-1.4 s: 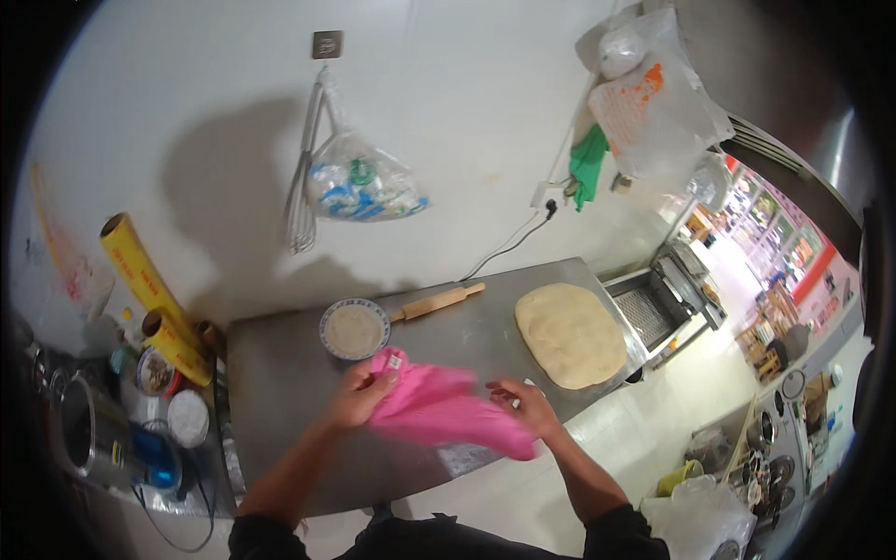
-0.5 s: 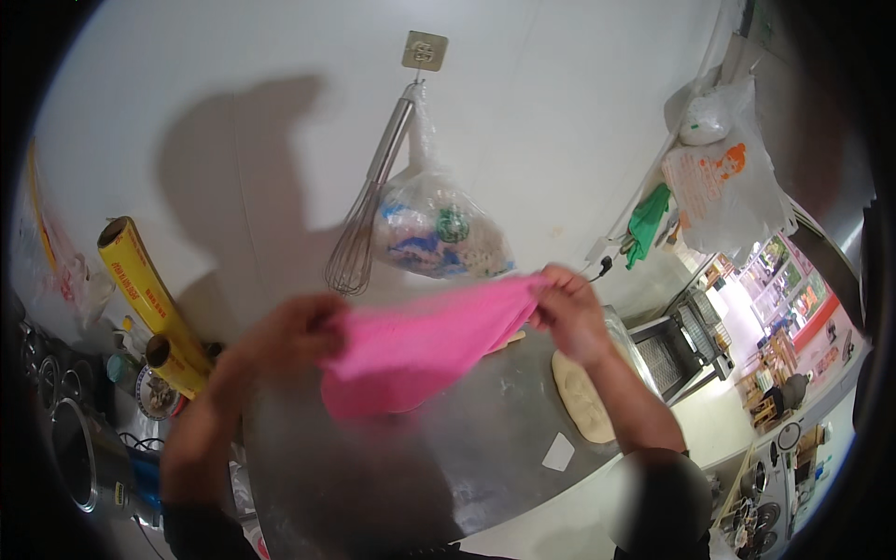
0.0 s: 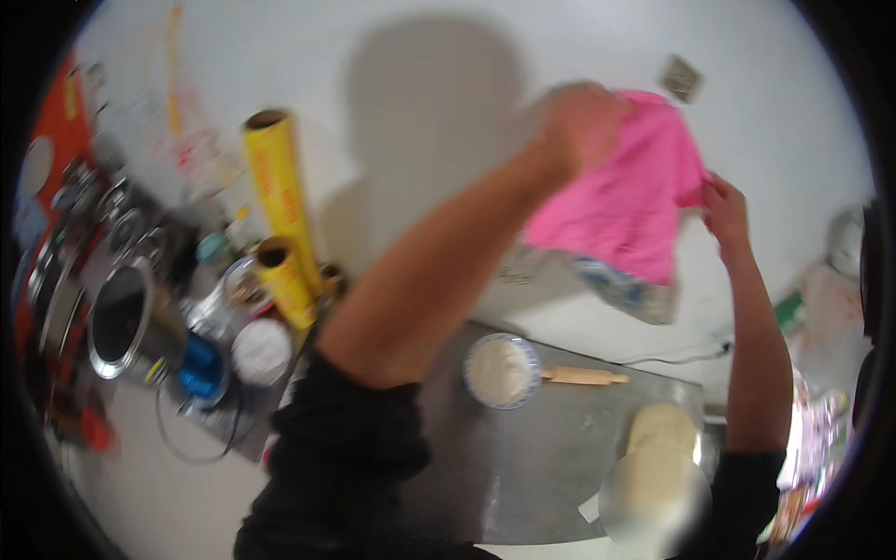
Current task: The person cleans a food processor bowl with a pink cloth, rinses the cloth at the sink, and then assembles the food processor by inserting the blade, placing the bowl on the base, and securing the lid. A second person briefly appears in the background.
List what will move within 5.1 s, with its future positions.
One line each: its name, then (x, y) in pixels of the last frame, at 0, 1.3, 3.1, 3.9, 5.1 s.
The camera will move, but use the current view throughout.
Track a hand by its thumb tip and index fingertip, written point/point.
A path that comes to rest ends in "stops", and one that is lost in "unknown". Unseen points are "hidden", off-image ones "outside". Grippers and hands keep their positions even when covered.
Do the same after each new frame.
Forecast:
left hand: (605, 121)/(612, 119) outside (103, 502)/(103, 500) (54, 329)/(56, 333) (61, 170)/(62, 167)
right hand: (707, 181)/(702, 188) outside (162, 450)/(171, 454) (94, 333)/(101, 337) (87, 317)/(92, 321)

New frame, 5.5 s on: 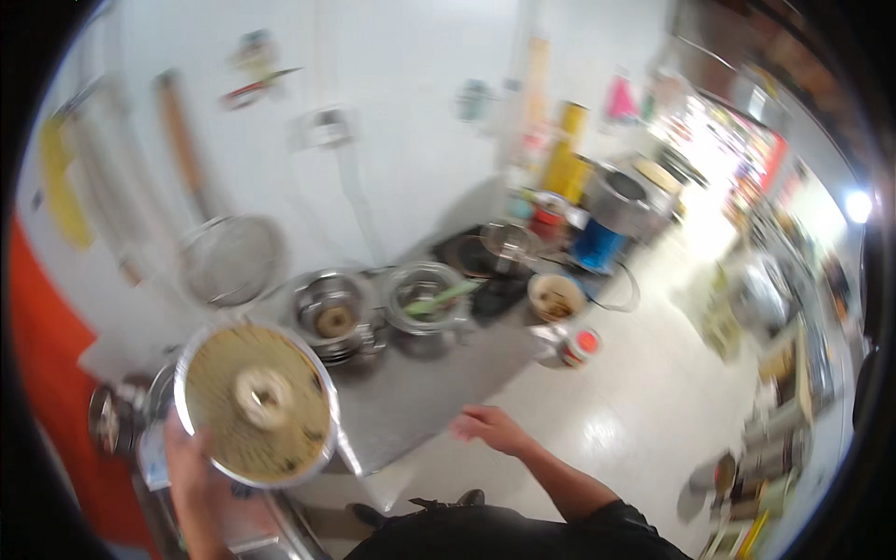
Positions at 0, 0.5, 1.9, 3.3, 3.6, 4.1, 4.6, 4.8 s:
round perforated filter basket with metal rim: (258, 402) (621, 372) (651, 155) (634, 162) (629, 167) stops
left hand: (205, 434)/(192, 395) (581, 367)/(578, 367) (638, 138)/(629, 138) (636, 193)/(631, 202) (627, 198)/(626, 207) (623, 203)/(625, 211) stops
right hand: (462, 419)/(455, 427) (654, 371)/(642, 378) (652, 142)/(644, 142) (631, 162)/(627, 168) (624, 166)/(623, 173) (617, 171)/(620, 173) stops

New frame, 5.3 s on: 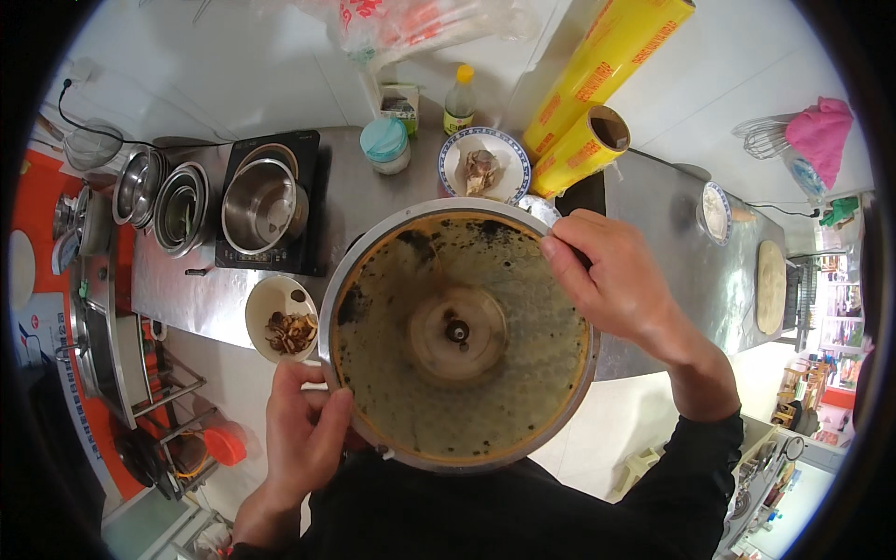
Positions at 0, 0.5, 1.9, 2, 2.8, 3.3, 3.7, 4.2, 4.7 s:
beige grinding wheel: hidden hidden hidden hidden (147, 191) (147, 191) (163, 190) (128, 179) (105, 259)
translucent white plastic disc: hidden hidden hidden hidden hidden hidden hidden (134, 186) (162, 190)
left hand: (343, 393)/(323, 382) (355, 406)/(329, 394) (377, 395)/(337, 356) (383, 389)/(342, 348) (196, 352)/(196, 338) (125, 231)/(127, 224) (161, 200)/(165, 193) (123, 185)/(136, 181) (99, 267)/(113, 258)
right hand: (550, 247)/(563, 253) (552, 255)/(568, 261) (547, 253)/(562, 250) (534, 278)/(550, 267) (399, 357)/(407, 341) (186, 300)/(191, 290) (150, 291)/(157, 290) (129, 192)/(133, 191) (170, 191)/(171, 185)

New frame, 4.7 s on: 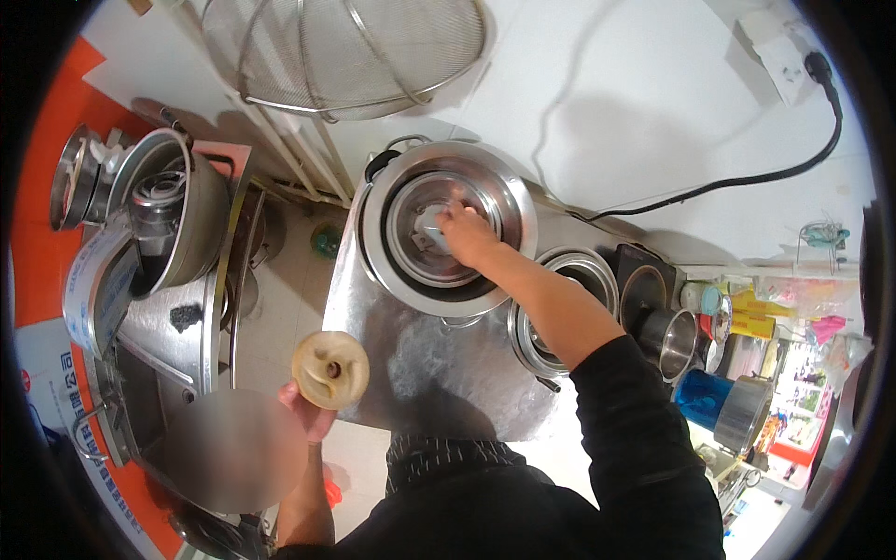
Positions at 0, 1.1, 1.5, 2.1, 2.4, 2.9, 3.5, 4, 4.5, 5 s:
beige grinding wheel: (330, 370) (460, 462) (630, 495) (666, 450) (668, 436) (659, 450) (661, 465) (662, 459) (662, 456) (685, 459)
translucent white plastic disc: (433, 227) (655, 417) (699, 498) (769, 451) (761, 430) (749, 416) (740, 417) stops
left hand: (290, 381)/(316, 348) (422, 460)/(438, 432) (639, 472)/(635, 475) (667, 430)/(664, 431) (664, 419)/(662, 420) (649, 443)/(648, 432) (650, 464)/(647, 453) (650, 455)/(650, 447) (651, 452)/(651, 445) (672, 464)/(674, 446)
right hand: (452, 235)/(445, 221) (648, 420)/(645, 417) (701, 490)/(701, 490) (768, 449)/(772, 440) (760, 430)/(761, 423) (751, 410)/(749, 405) (742, 407)/(741, 406) (744, 416)/(745, 412) (739, 417)/(737, 416) (741, 425)/(737, 425)

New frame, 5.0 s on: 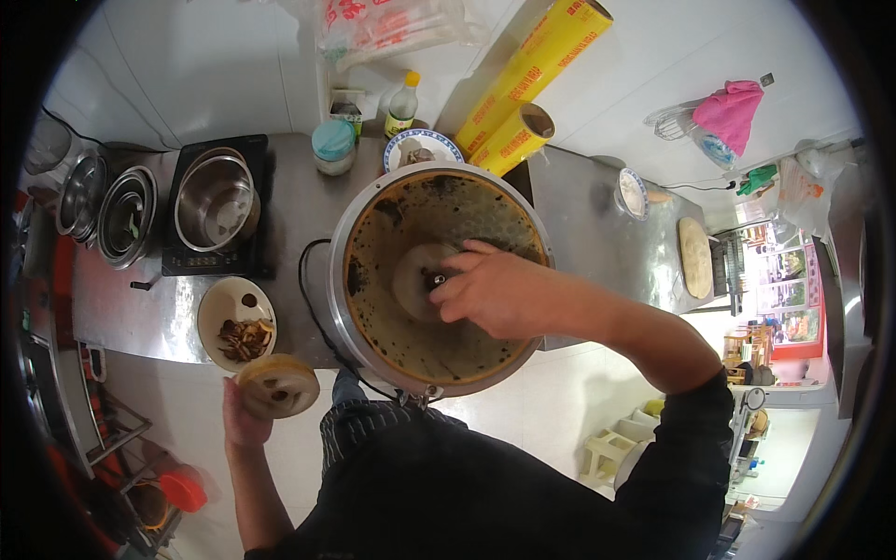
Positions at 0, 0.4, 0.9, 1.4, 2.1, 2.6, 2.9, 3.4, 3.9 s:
beige grinding wheel: (276, 388) (277, 324) (356, 252) (524, 230) (468, 270) (495, 262) (487, 267) (441, 279) (445, 283)
left hand: (219, 380)/(258, 360) (161, 310)/(242, 277) (287, 233)/(345, 206) (451, 295)/(443, 269) (466, 247)/(433, 233) (448, 286)/(422, 239) (372, 301)/(360, 260) (377, 321)/(370, 277) (373, 324)/(372, 281)
right hand: (477, 316)/(462, 319) (452, 282)/(431, 277) (445, 271)/(428, 224) (575, 238)/(508, 193) (498, 324)/(473, 264) (508, 295)/(480, 242) (513, 300)/(474, 252) (441, 329)/(452, 286) (446, 332)/(452, 290)

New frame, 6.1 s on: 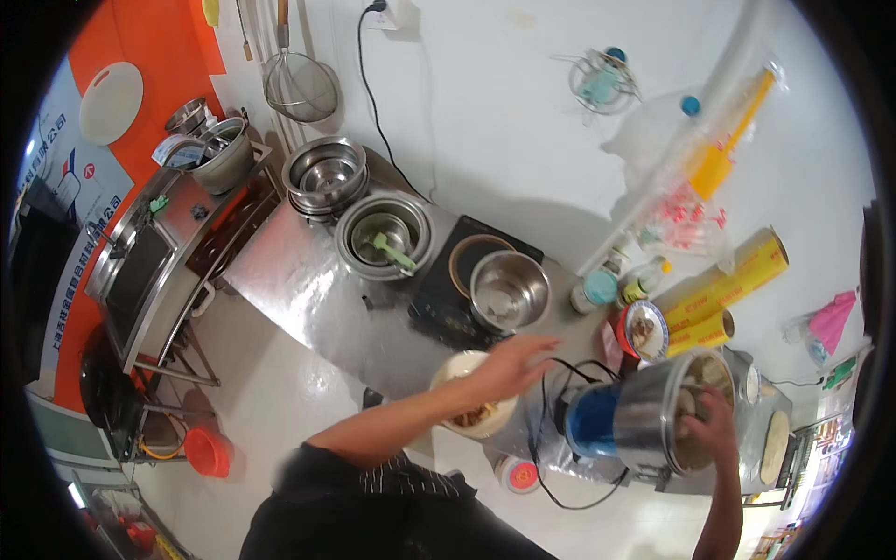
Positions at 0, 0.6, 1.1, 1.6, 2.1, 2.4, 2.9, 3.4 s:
small metal nut: hidden hidden hidden hidden (296, 157) (292, 165) (257, 191) hidden
small white plastic piece: hidden (341, 198) (341, 198) (342, 193) (326, 168) (314, 150) (296, 202) (280, 264)
left hand: (552, 367)/(560, 339) (324, 198)/(329, 196) (327, 201)/(329, 203) (325, 198)/(329, 200) (301, 151)/(304, 151) (297, 144)/(304, 151) (255, 183)/(259, 190) (278, 258)/(283, 262)
right hand: (690, 427)/(699, 404) (470, 310)/(469, 308) (342, 198)/(343, 195) (340, 205)/(342, 206) (332, 192)/(333, 192) (313, 152)/(320, 157) (334, 187)/(334, 188) (324, 182)/(324, 180)

